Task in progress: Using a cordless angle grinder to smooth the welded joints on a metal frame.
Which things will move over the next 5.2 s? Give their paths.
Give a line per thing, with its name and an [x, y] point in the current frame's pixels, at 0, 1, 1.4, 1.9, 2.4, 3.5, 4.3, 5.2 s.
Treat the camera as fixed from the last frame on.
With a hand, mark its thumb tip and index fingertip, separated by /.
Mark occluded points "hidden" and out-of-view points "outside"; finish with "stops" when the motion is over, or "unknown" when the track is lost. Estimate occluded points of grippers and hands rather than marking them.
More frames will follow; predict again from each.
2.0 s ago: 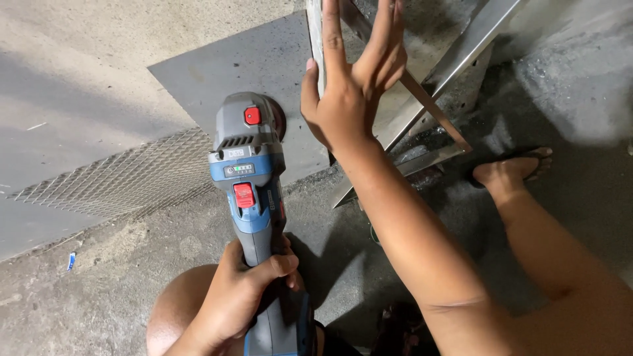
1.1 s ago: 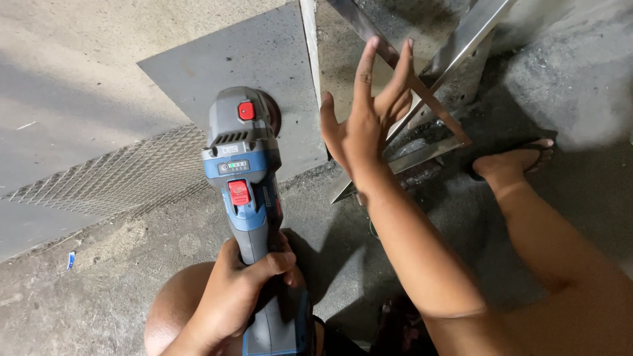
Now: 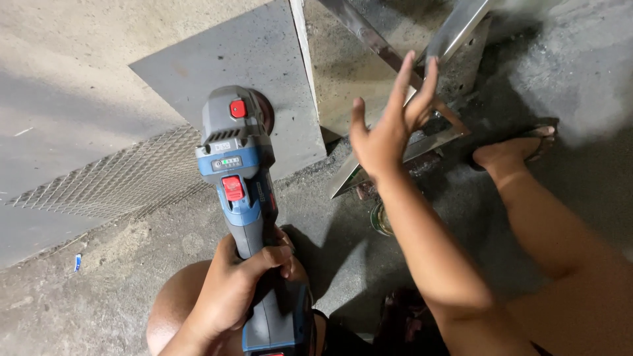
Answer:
blue and grey cordless angle grinder: [245, 210] [296, 196] [320, 191] [356, 195] [441, 162] [391, 130] [383, 131] [383, 138]
left hand: [281, 256]/[286, 245] [322, 242]/[325, 235] [348, 240]/[346, 229] [379, 247]/[376, 239] [448, 228]/[416, 201] [392, 187]/[382, 168] [381, 185]/[371, 167] [379, 191]/[367, 173]
right hand: [357, 93]/[406, 58] [403, 332]/[399, 317] [405, 327]/[411, 315] [380, 271]/[391, 267] [422, 147]/[425, 134] [352, 111]/[366, 102] [345, 112]/[359, 101] [349, 113]/[367, 103]

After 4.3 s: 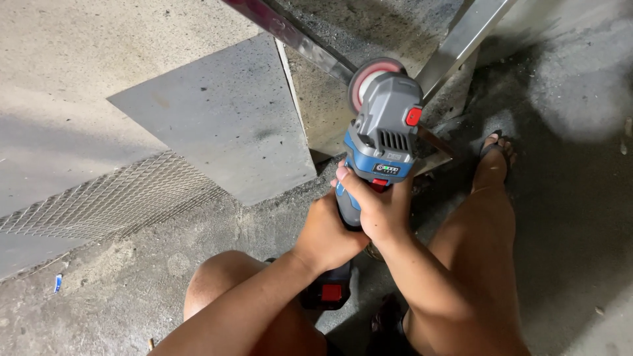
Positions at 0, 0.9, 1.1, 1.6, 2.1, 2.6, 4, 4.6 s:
blue and grey cordless angle grinder: [369, 182] [369, 185] [365, 185] [365, 186] [362, 187] [359, 189] [355, 180] [354, 182]
right hand: [332, 169]/[345, 158] [337, 166]/[354, 155] [333, 168]/[349, 157] [331, 170]/[349, 157] [333, 170]/[344, 163] [329, 174]/[340, 164] [324, 169]/[334, 163] [322, 170]/[330, 168]

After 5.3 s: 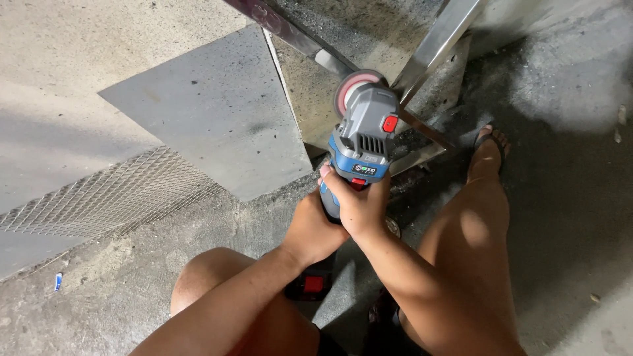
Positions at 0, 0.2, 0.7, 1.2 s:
blue and grey cordless angle grinder: [348, 181] [350, 174] [343, 167] [346, 163]
right hand: [318, 166]/[329, 158] [316, 159]/[326, 152] [308, 154]/[319, 150] [309, 152]/[321, 147]

